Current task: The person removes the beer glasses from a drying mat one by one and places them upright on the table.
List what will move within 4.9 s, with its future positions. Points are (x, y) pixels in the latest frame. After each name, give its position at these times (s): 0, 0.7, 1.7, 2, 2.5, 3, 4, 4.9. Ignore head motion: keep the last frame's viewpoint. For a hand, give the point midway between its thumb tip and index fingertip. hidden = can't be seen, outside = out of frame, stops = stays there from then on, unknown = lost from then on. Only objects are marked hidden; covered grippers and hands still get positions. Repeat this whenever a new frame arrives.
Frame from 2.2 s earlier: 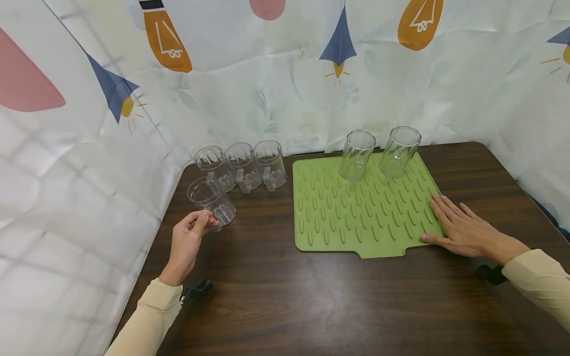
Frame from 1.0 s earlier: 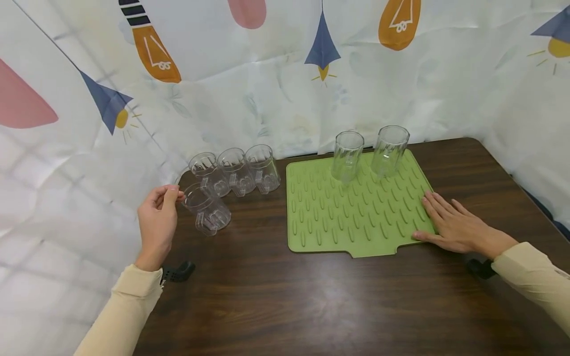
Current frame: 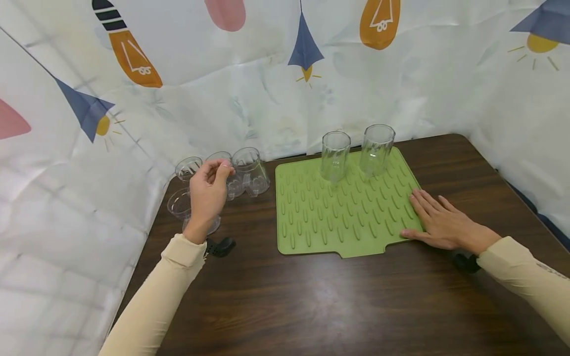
clear beer glass with handle: (335, 156) (335, 156) (335, 156) (335, 156) (335, 156) (336, 155) (333, 154) (318, 151)
left hand: (218, 163) (277, 155) (318, 165) (324, 167) (330, 169) (331, 171) (326, 171) (309, 172)

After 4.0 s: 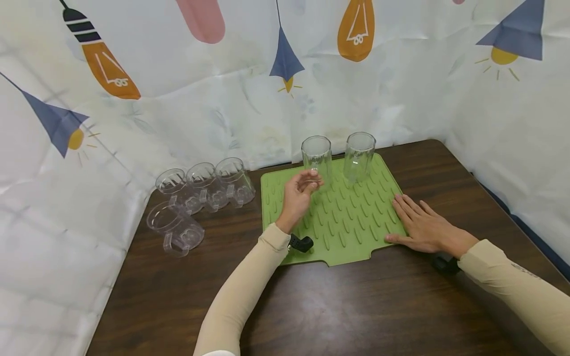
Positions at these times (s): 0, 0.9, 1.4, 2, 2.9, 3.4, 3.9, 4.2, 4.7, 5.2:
clear beer glass with handle: (317, 161) (301, 160) (294, 162) (299, 165) (295, 169) (293, 176) (299, 182) (301, 185) (306, 189) (305, 190)
left hand: (310, 179) (293, 181) (284, 184) (289, 187) (277, 200) (281, 203) (289, 208) (293, 212) (299, 217) (299, 221)

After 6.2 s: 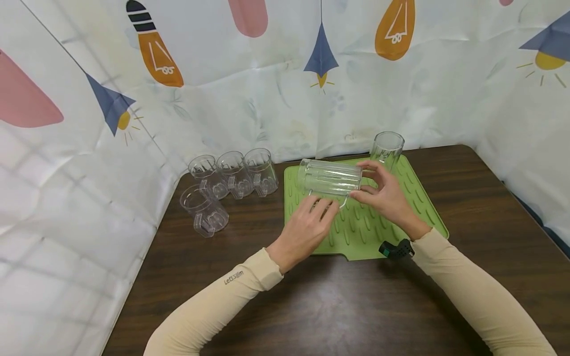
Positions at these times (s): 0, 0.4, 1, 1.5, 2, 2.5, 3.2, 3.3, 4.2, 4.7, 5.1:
clear beer glass with handle: (330, 178) (338, 169) (342, 164) (338, 164) (336, 168) (335, 170) (333, 167) (330, 166) (302, 165) (287, 174) (273, 183)
left hand: (325, 207) (314, 190) (309, 186) (305, 183) (303, 186) (304, 186) (300, 181) (300, 180) (282, 184) (269, 191) (257, 200)
right hand: (347, 179) (356, 170) (361, 165) (358, 167) (354, 171) (353, 172) (355, 170) (360, 168) (409, 169) (413, 184) (413, 198)

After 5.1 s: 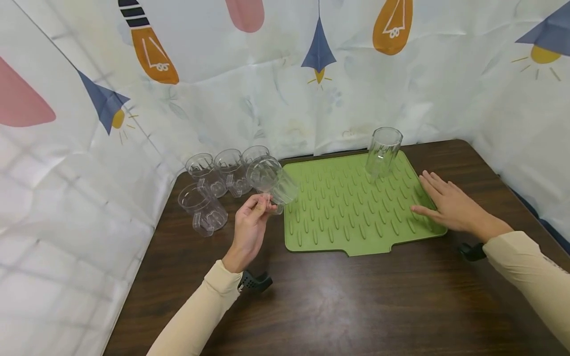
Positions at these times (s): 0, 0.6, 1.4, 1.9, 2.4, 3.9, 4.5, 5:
clear beer glass with handle: (273, 181) (253, 193) (237, 201) (232, 203) stops
left hand: (257, 199) (238, 212) (222, 216) (219, 217) (219, 217) (204, 216) (202, 197) (233, 181)

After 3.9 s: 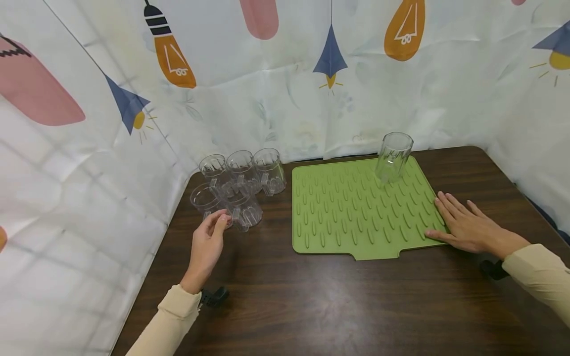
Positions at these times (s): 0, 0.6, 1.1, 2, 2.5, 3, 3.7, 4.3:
left hand: (215, 214) (214, 196) (243, 181) (314, 164) (344, 163) (364, 166) (383, 167) (383, 170)

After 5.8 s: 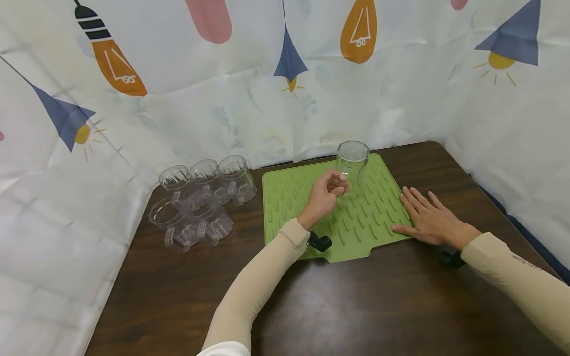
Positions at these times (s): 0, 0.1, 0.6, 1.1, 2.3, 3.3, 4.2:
clear beer glass with handle: (351, 167) (349, 169) (334, 175) (322, 178) (318, 182) (316, 185) (321, 178)
left hand: (338, 186) (336, 188) (321, 198) (309, 205) (310, 207) (314, 210) (307, 202)

